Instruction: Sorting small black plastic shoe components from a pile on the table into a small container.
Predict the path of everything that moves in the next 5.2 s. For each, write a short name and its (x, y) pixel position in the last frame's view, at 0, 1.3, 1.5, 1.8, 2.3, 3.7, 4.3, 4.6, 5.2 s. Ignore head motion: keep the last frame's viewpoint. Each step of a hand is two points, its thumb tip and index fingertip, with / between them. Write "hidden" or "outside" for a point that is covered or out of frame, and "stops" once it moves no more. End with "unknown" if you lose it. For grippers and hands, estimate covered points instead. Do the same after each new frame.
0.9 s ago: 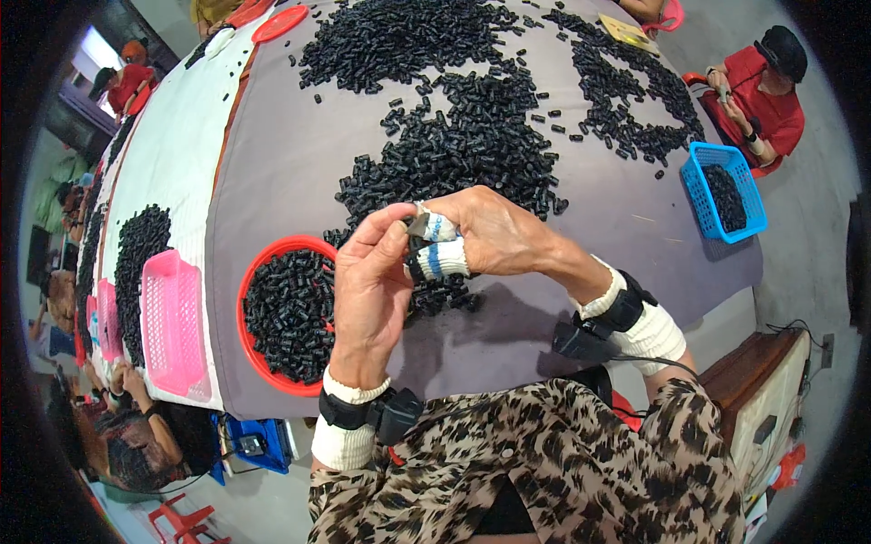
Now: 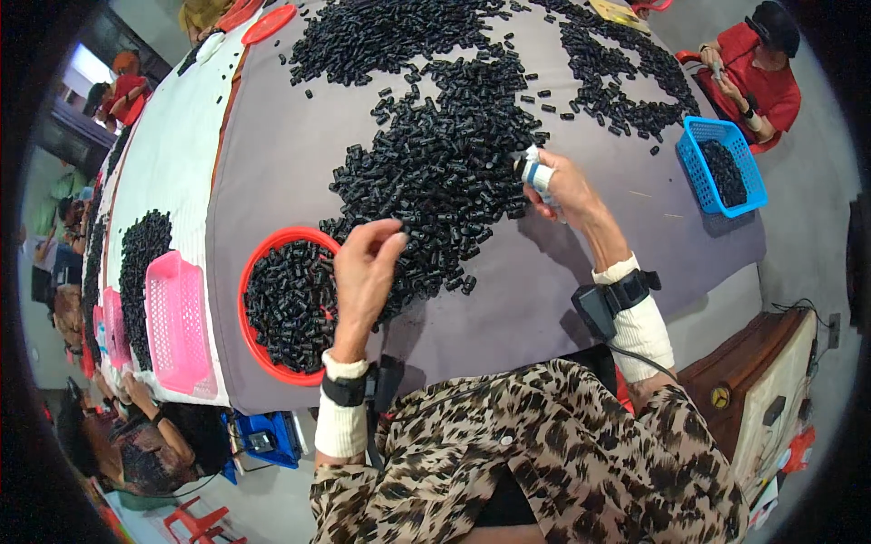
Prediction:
small cloth-wrapped trimming knife: (527, 160) (460, 195) (450, 201) (437, 190) (417, 171) (401, 195) (406, 196) stops
small black plastic component: hidden (420, 234) (422, 237) (403, 230) (391, 199) (388, 216) (394, 218) stops
left hand: (398, 237)/(394, 226) (424, 245)/(415, 215) (423, 250)/(414, 214) (398, 239)/(403, 207) (371, 200)/(381, 177) (365, 203)/(382, 180) (378, 198)/(389, 179) (385, 195)/(396, 179) (378, 201)/(391, 182)
right hand: (523, 164)/(526, 178) (462, 228)/(460, 228) (449, 240)/(452, 235) (424, 236)/(428, 214) (408, 211)/(406, 192) (392, 241)/(413, 207) (400, 233)/(394, 205) (405, 232)/(417, 212) (406, 240)/(422, 215)

